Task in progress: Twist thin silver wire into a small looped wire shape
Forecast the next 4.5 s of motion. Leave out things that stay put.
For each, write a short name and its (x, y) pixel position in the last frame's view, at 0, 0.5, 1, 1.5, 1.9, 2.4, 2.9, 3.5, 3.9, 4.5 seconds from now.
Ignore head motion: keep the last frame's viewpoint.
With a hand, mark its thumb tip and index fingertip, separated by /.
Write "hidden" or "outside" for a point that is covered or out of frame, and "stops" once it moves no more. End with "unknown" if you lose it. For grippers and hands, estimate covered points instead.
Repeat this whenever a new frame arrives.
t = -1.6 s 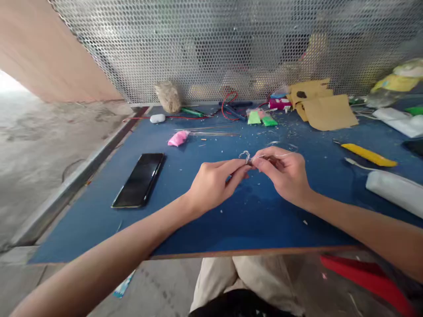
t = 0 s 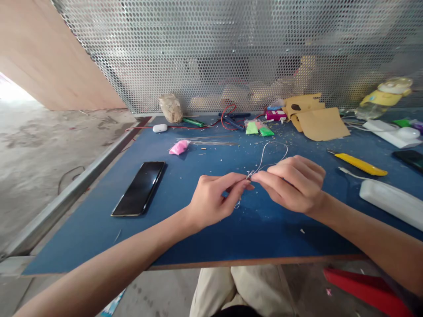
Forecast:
left hand: (246, 184)/(252, 186) (249, 179)/(251, 190) (247, 182)/(250, 195) (242, 177)/(242, 181) (238, 176)/(239, 179) (241, 172)/(241, 184) (247, 175)/(245, 190) (243, 175)/(241, 185) (245, 179)/(246, 190) (244, 175)/(249, 176)
right hand: (258, 179)/(256, 177) (257, 176)/(250, 176) (259, 175)/(259, 176) (258, 177)/(252, 174) (258, 175)/(254, 167) (257, 175)/(251, 175) (256, 177)/(253, 179) (256, 176)/(250, 175) (257, 179)/(251, 179) (256, 180)/(249, 180)

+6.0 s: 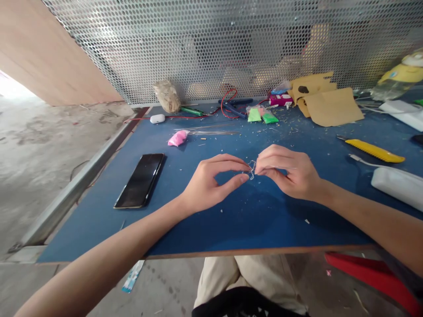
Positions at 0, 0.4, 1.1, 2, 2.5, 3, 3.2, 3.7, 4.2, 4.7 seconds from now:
thin twisted silver wire: (253, 169) (252, 173) (255, 182) (250, 177) (250, 175) (252, 167) (251, 165) (254, 164) (253, 162) (254, 171)
left hand: (249, 177)/(253, 174) (252, 182)/(252, 175) (254, 189)/(250, 184) (238, 187)/(246, 182) (234, 181)/(247, 178) (237, 178)/(251, 175) (235, 178)/(249, 176) (249, 173)/(247, 173) (247, 171)/(242, 177) (245, 178)/(245, 183)
right hand: (262, 171)/(256, 176) (260, 173)/(255, 177) (260, 182)/(259, 185) (260, 193)/(252, 193) (259, 187)/(249, 186) (263, 171)/(251, 173) (260, 167)/(253, 168) (263, 162)/(260, 161) (263, 168)/(260, 165) (257, 166)/(257, 165)

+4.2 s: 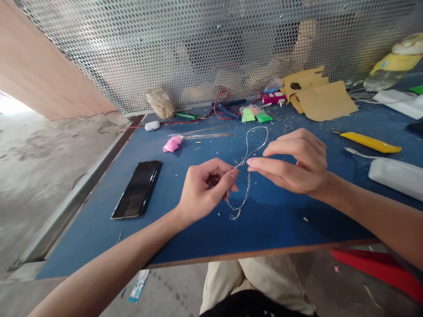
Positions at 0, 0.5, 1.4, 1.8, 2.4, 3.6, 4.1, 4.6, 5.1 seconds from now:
thin twisted silver wire: (245, 164) (247, 173) (244, 172) (242, 171) (237, 165) (241, 172) (241, 168) stops
left hand: (239, 174)/(236, 180) (238, 181)/(238, 186) (233, 178)/(236, 179) (230, 173)/(230, 178) (228, 172)/(227, 175) (230, 175)/(232, 178) (231, 174)/(232, 179) (229, 169)/(227, 174) (230, 170)/(233, 184)
right hand: (256, 169)/(251, 167) (249, 168)/(249, 167) (249, 168)/(254, 173) (249, 169)/(251, 173) (250, 169)/(245, 163) (246, 172)/(248, 181) (249, 167)/(249, 169) (247, 197)/(244, 201) (259, 185)/(253, 192)

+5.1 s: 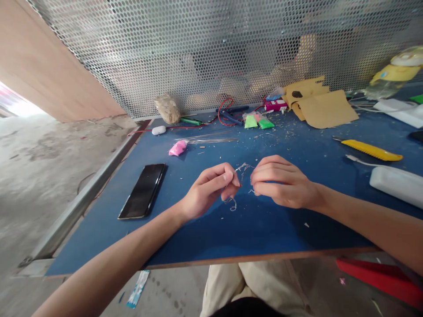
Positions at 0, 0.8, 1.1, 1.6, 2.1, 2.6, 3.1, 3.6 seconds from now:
thin twisted silver wire: (243, 170) (246, 173) (247, 168) (246, 174) (247, 173) (243, 161) (247, 158) (323, 166)
left hand: (233, 174)/(236, 187) (243, 193)/(244, 193) (237, 186)/(241, 186) (243, 188)/(247, 188) (241, 187)/(245, 188) (233, 169)/(237, 168) (197, 186)/(204, 181) (183, 260)/(192, 255)
right hand: (261, 189)/(255, 196) (261, 201)/(259, 198) (255, 179)/(251, 176) (256, 181)/(248, 179) (255, 181)/(247, 180) (249, 162)/(245, 163) (257, 154)/(257, 158) (332, 180)/(333, 184)

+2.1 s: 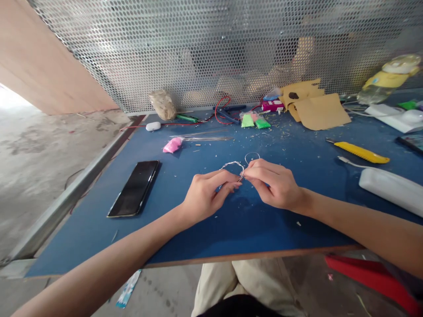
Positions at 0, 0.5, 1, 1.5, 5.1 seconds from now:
thin twisted silver wire: (242, 172) (239, 160) (243, 157) (316, 166) (226, 152)
left hand: (235, 186)/(240, 187) (228, 167)/(232, 167) (191, 184)/(198, 180) (174, 260)/(184, 255) unknown
right hand: (250, 180)/(242, 180) (245, 161)/(240, 163) (253, 153)/(252, 158) (324, 180)/(325, 184) (239, 150)/(235, 153)

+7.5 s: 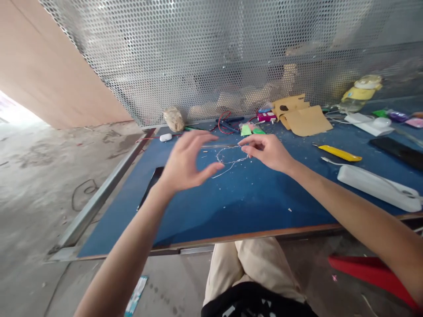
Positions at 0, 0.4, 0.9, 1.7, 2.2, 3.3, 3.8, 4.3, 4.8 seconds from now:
thin twisted silver wire: (231, 157) (236, 143) (230, 144) (240, 161) (241, 163) (244, 159) (244, 170) (241, 168) (241, 168)
right hand: (243, 150)/(239, 147) (243, 146)/(237, 140) (242, 155)/(238, 157) (247, 165)/(242, 158) (246, 167)/(241, 164) (248, 160)/(243, 161) stops

